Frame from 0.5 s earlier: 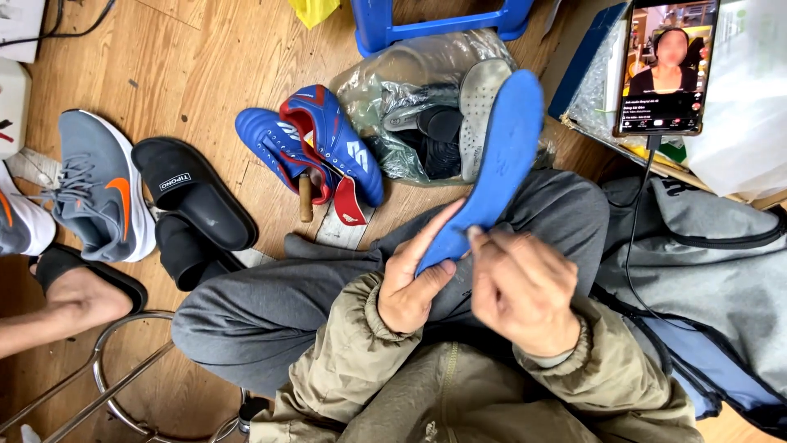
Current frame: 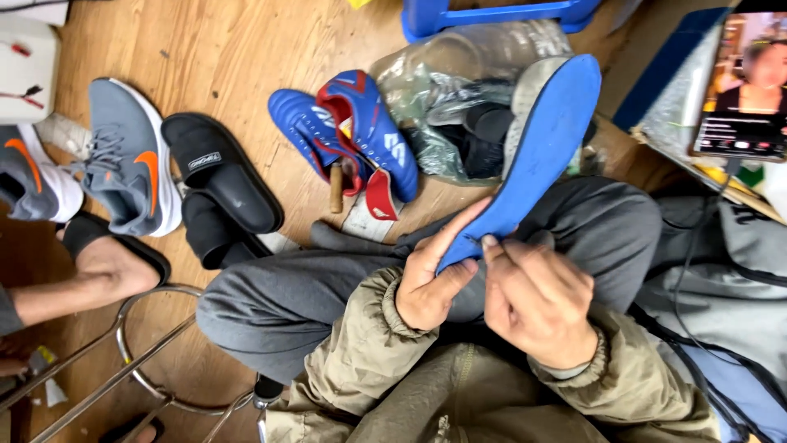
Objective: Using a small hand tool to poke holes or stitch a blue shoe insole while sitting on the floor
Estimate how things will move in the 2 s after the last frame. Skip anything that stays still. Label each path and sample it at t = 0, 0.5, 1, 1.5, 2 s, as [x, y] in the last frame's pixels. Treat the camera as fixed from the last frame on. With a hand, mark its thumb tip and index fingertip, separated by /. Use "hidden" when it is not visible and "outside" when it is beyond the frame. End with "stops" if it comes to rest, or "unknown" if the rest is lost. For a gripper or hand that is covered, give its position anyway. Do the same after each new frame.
blue shoe insole: [532, 169] [492, 192] [481, 198] stops
small thin metal hand tool: [480, 240] [480, 237] [472, 238] [458, 247] [450, 253]
left hand: [482, 268]/[486, 204] [462, 283]/[462, 222] [442, 297]/[440, 236] stops
right hand: [495, 261]/[487, 253] [488, 259]/[483, 253] [477, 263]/[471, 253] [472, 260]/[462, 254] [467, 263]/[457, 258]

